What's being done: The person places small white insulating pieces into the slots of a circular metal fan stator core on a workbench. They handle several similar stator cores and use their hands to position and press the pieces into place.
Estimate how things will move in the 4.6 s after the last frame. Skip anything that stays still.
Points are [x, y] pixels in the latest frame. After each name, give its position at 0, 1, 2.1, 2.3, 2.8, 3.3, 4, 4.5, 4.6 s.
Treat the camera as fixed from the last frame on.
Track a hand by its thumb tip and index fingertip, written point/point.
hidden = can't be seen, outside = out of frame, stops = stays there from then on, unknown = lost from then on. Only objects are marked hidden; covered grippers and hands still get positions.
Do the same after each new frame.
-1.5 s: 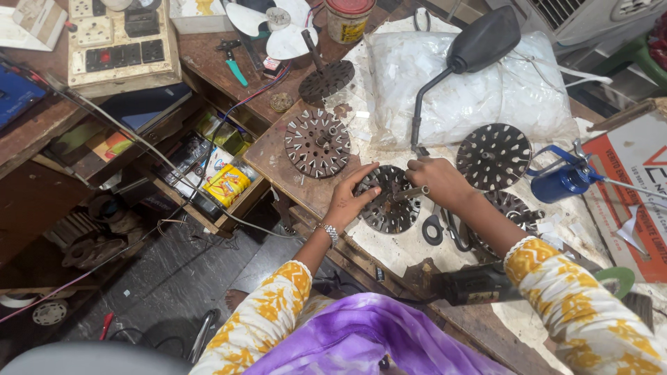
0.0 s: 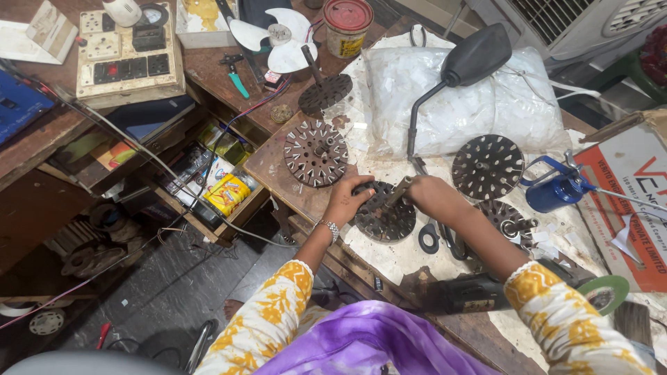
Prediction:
right hand: [411, 198]/[410, 196] [404, 196]/[401, 187] [402, 198]/[399, 193] [404, 197]/[402, 192] [400, 197]/[397, 189] [397, 196]/[389, 188] [402, 198]/[395, 193] [404, 199]/[400, 194] [402, 195]/[401, 186]

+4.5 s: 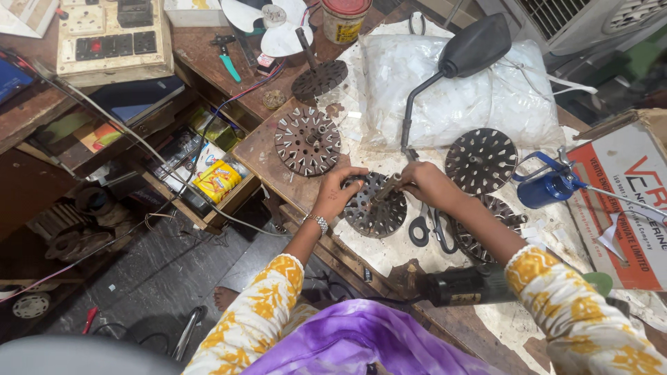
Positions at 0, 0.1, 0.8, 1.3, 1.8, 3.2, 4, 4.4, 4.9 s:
small white insulating piece: hidden hidden hidden hidden hidden hidden hidden [566, 176] [410, 177]
right hand: [396, 190]/[393, 185] [395, 187]/[395, 177] [395, 193]/[392, 189] [396, 204]/[391, 188] [394, 198]/[390, 195] [482, 193]/[475, 194] [546, 221]/[559, 227] [567, 184]/[577, 186] [410, 180]/[406, 164]

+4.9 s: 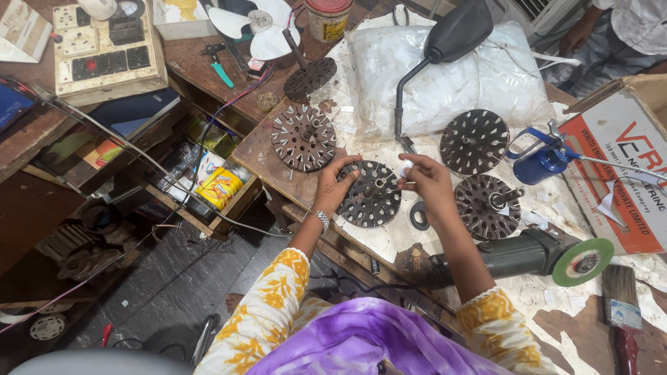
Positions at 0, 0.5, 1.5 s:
small white insulating piece: [405, 167] [390, 179] hidden
right hand: [405, 169]/[401, 154] [387, 187]/[388, 168] [383, 187]/[381, 174]

